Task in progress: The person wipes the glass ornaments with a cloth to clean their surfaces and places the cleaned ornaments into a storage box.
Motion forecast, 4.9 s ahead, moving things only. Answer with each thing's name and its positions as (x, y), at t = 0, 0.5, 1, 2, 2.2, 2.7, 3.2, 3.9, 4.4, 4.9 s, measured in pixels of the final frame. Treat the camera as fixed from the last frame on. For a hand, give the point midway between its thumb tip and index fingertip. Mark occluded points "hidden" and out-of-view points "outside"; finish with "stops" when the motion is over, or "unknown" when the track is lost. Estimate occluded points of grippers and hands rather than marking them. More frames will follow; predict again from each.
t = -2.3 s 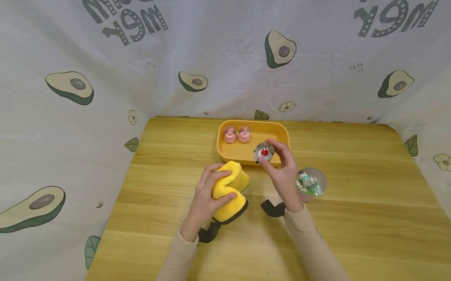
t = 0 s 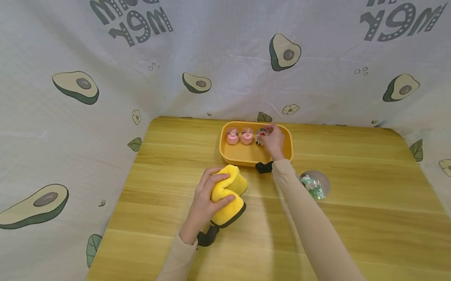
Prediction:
right hand: (271, 132) (272, 131) (275, 128) (308, 150) (320, 160) (343, 175) (342, 182) (333, 190) (323, 192) (319, 192)

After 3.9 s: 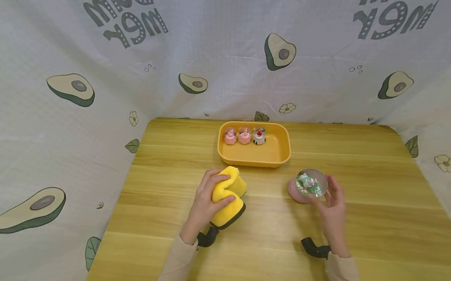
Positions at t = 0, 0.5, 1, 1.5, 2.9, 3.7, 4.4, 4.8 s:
yellow cleaning cloth: (228, 197) (228, 197) (227, 197) (227, 197) (230, 196) (230, 188) (237, 187) (239, 189)
large snow globe with pink base: (307, 186) (307, 186) (307, 186) (307, 186) (294, 186) (276, 197) (268, 200) (262, 196)
left hand: (240, 190) (240, 189) (239, 189) (240, 188) (240, 187) (239, 179) (250, 178) (250, 182)
right hand: (330, 187) (321, 190) (316, 190) (317, 190) (312, 190) (295, 198) (284, 200) (280, 197)

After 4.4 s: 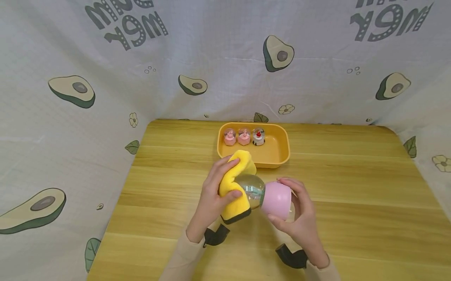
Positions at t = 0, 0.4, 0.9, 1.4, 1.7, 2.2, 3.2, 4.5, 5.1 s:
large snow globe with pink base: (264, 195) (262, 194) (266, 193) (265, 192) (261, 192) (260, 190) (254, 193) stops
left hand: (249, 177) (249, 182) (252, 186) (254, 189) (256, 188) (252, 185) (254, 190) (253, 184) (255, 190)
right hand: (283, 199) (279, 197) (284, 194) (282, 192) (277, 193) (281, 192) (274, 201) (273, 192) (271, 190)

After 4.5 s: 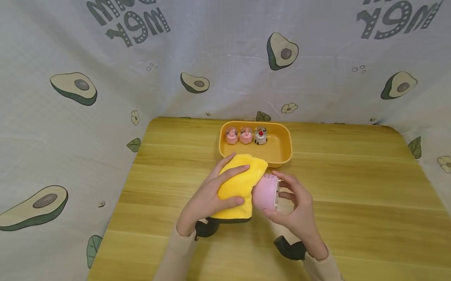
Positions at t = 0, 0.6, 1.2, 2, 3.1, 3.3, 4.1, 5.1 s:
right hand: (276, 193) (274, 190) (273, 203) (273, 192) (270, 196) (269, 192) (270, 194) (271, 189)

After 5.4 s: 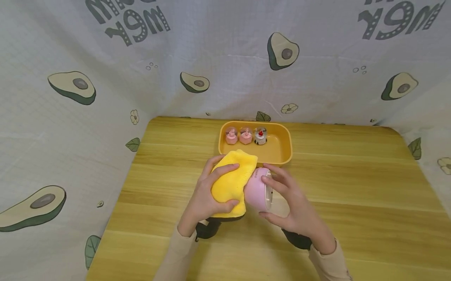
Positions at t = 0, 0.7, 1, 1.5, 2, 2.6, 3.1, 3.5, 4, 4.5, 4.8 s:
right hand: (270, 197) (273, 196) (271, 188) (270, 191) (276, 194) (268, 187) (269, 191) (272, 184) (271, 191) (273, 191) (273, 182)

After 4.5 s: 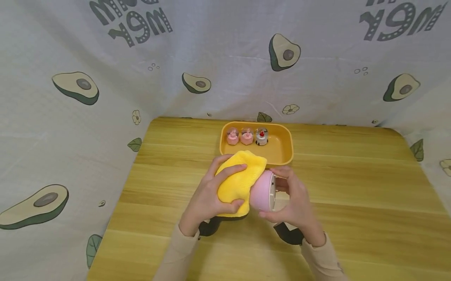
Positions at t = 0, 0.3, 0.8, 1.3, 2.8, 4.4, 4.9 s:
yellow cleaning cloth: (237, 184) (240, 184) (234, 185) (241, 183) (237, 173) (221, 172) (222, 175)
large snow globe with pink base: (256, 190) (259, 188) (253, 190) (261, 186) (261, 180) (277, 173) (283, 171)
left hand: (253, 187) (254, 188) (249, 187) (257, 185) (251, 175) (230, 168) (230, 171)
right hand: (274, 191) (273, 183) (268, 192) (273, 184) (275, 178) (288, 179) (289, 176)

